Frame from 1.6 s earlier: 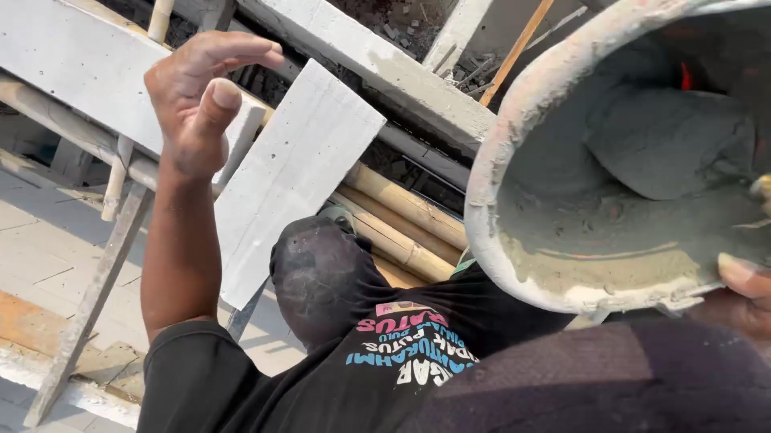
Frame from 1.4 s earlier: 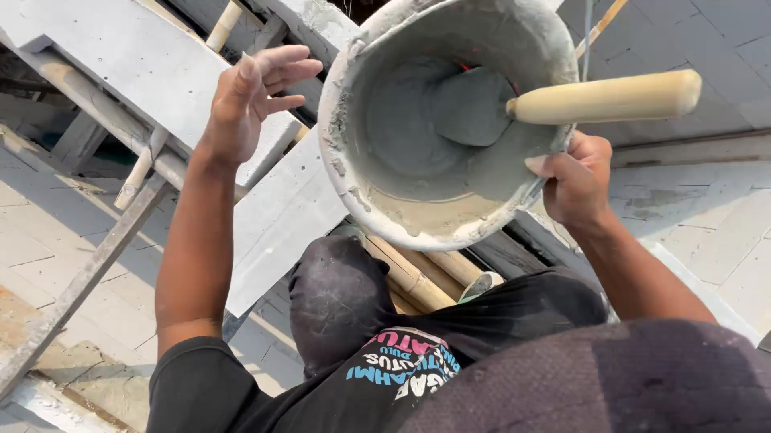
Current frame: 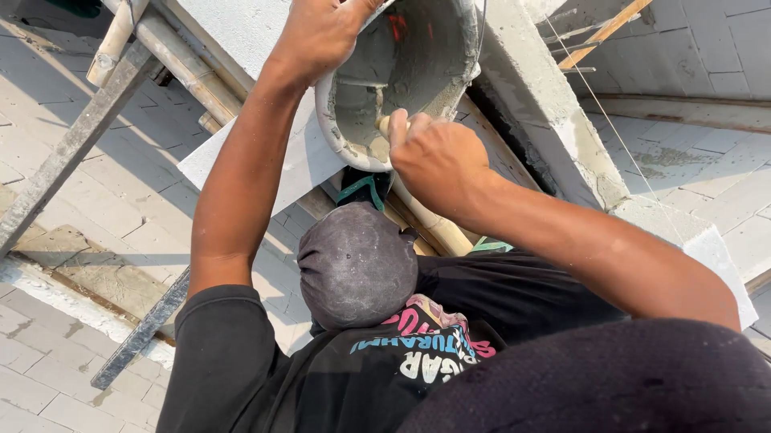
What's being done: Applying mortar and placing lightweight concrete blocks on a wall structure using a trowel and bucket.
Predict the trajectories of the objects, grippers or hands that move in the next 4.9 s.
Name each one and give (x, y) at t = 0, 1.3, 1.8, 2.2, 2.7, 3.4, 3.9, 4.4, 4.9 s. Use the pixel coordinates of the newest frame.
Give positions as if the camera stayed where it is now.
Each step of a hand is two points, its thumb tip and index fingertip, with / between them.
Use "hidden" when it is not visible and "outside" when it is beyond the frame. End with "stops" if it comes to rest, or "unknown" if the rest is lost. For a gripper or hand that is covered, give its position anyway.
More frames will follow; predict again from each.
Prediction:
mortar-coated plastic bucket: (395, 72) (400, 58) (396, 58) (395, 58) (395, 49) (381, 47) (391, 52) (407, 49) (418, 58)
wooden-handled trowel: (382, 114) (403, 108) (396, 97) (390, 114) (452, 72) (419, 47) (420, 30) (410, 77) (445, 118)
left hand: outside outside/(358, 10) outside/(354, 14) outside/(356, 10) outside/(338, 7) outside outside outside (387, 11)/(342, 22)
right hand: (430, 132)/(434, 112) (423, 133)/(428, 101) (400, 130)/(401, 96) (416, 156)/(412, 112) (468, 140)/(465, 83) (464, 123)/(435, 57) (436, 96)/(426, 38) (426, 133)/(418, 86) (476, 155)/(473, 124)

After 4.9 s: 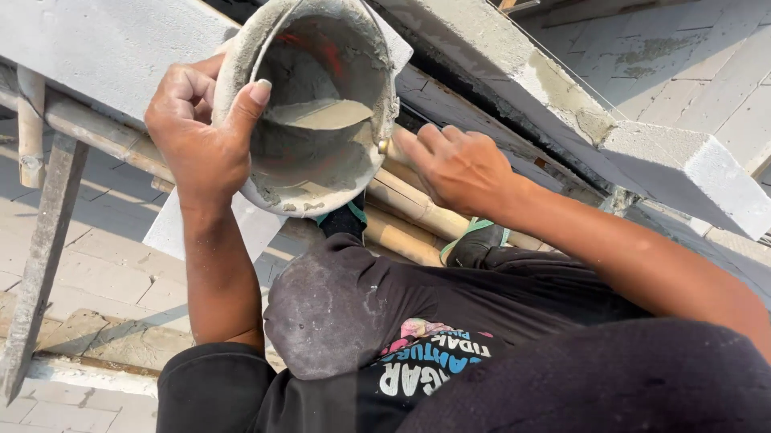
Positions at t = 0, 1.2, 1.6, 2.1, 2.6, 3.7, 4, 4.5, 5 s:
mortar-coated plastic bucket: (310, 106) (278, 105) (236, 110) (258, 126) (252, 135) (231, 121) (233, 117) (237, 111) (240, 104)
wooden-handled trowel: (373, 138) (367, 163) (539, 158) (587, 148) (580, 129) (532, 138) (525, 154) (561, 140) (552, 169)
left hand: (257, 79)/(220, 106) (196, 89)/(176, 119) (152, 118)/(145, 119) (183, 157)/(168, 115) (178, 161)/(173, 164) (167, 132)/(141, 96) unknown
right hand: (419, 162)/(403, 133) (399, 176)/(383, 186) (547, 182)/(534, 177) (580, 166)/(596, 154) (566, 152)/(579, 136) (523, 150)/(541, 145) (526, 173)/(535, 158) (546, 154)/(545, 170) (546, 185)/(551, 181)

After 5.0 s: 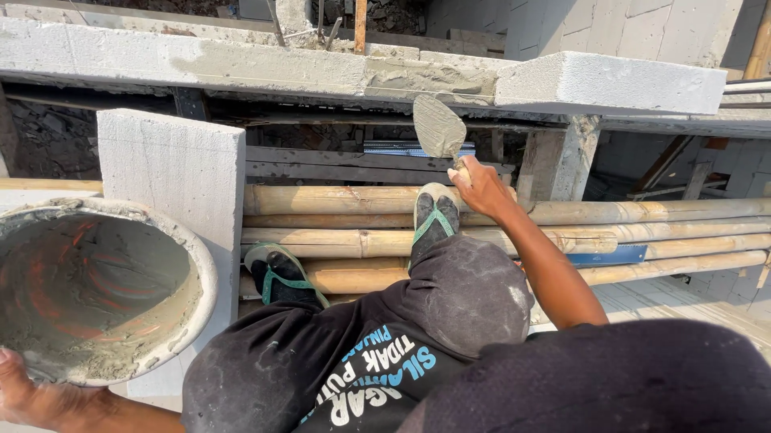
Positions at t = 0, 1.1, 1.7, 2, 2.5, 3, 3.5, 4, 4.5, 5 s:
mortar-coated plastic bucket: (96, 291) (115, 304) (116, 305) (118, 308) (118, 303) (130, 283) (117, 278) (111, 283) (115, 293) (117, 300)
wooden-handled trowel: (453, 154) (420, 148) (400, 168) (470, 153) (494, 148) (427, 173) (202, 234) (213, 285) (375, 137) (304, 82)
left hand: (3, 354)/outside (31, 367)/(46, 374) (37, 367)/(48, 376) (37, 369)/(48, 359) (39, 365)/(37, 357) (47, 342)/(63, 354) (77, 297)/(87, 317) (61, 310)/(73, 325) (41, 371)/(61, 373) (48, 373)/(66, 375)
right hand: (453, 173)/(462, 164) (420, 150)/(420, 159) (407, 176)/(418, 170) (465, 174)/(478, 170) (484, 163)/(490, 169) (444, 196)/(438, 182) (232, 235)/(220, 224) (230, 296)/(242, 287) (389, 157)/(386, 150) (324, 108)/(321, 86)

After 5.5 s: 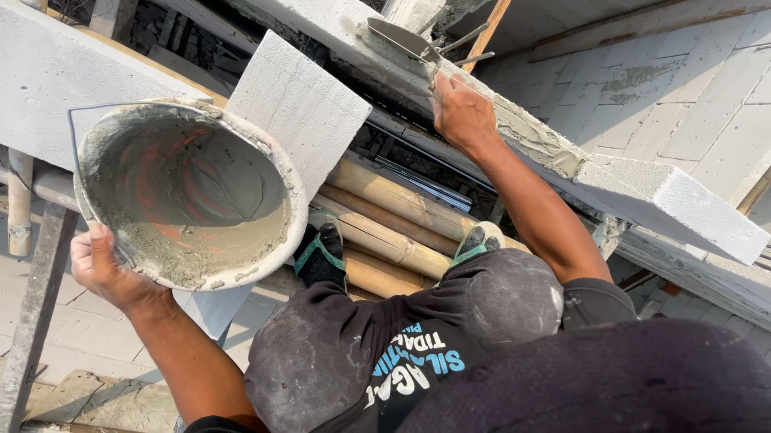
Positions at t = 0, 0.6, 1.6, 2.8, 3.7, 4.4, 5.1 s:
mortar-coated plastic bucket: (190, 195) (190, 196) (196, 191) (242, 193) (183, 201) (189, 206) (195, 188)
wooden-handled trowel: (429, 66) (522, 133) (471, 114) (315, 185) (400, 84) (380, 59) (446, 112)
left hand: (97, 233)/(108, 241) (102, 230)/(109, 236) (107, 227)/(117, 230) (189, 202)/(185, 220) (88, 244)/(101, 252) (91, 240)/(103, 245) (95, 223)/(105, 231)
right hand: (433, 102)/(439, 82) (515, 157)/(525, 137) (468, 117)/(471, 130) (344, 197)/(327, 176) (406, 109)/(405, 101) (383, 90)/(390, 71) (454, 117)/(447, 129)

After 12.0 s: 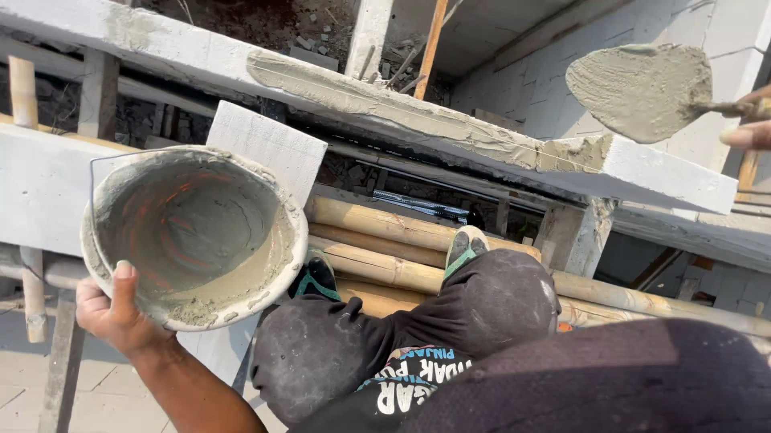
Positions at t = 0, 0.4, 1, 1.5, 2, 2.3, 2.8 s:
mortar-coated plastic bucket: (195, 237) (225, 238) (430, 243) (598, 345) (645, 372) (660, 333) (630, 317)
wooden-handled trowel: (699, 106) (261, 232) (474, 272) (622, 378) (664, 398) (656, 358) (637, 330)
left hand: (130, 265)/(127, 265) (191, 273)/(168, 244) (386, 245)/(393, 233) (568, 331)/(571, 325) (648, 351)/(636, 339) (615, 341)/(603, 314) (484, 285)/(466, 263)
right hand: (695, 158)/(693, 131) (310, 248)/(295, 214) (492, 233)/(505, 184) outside (624, 421)/(618, 397) (625, 358)/(617, 348) (601, 335)/(594, 331)

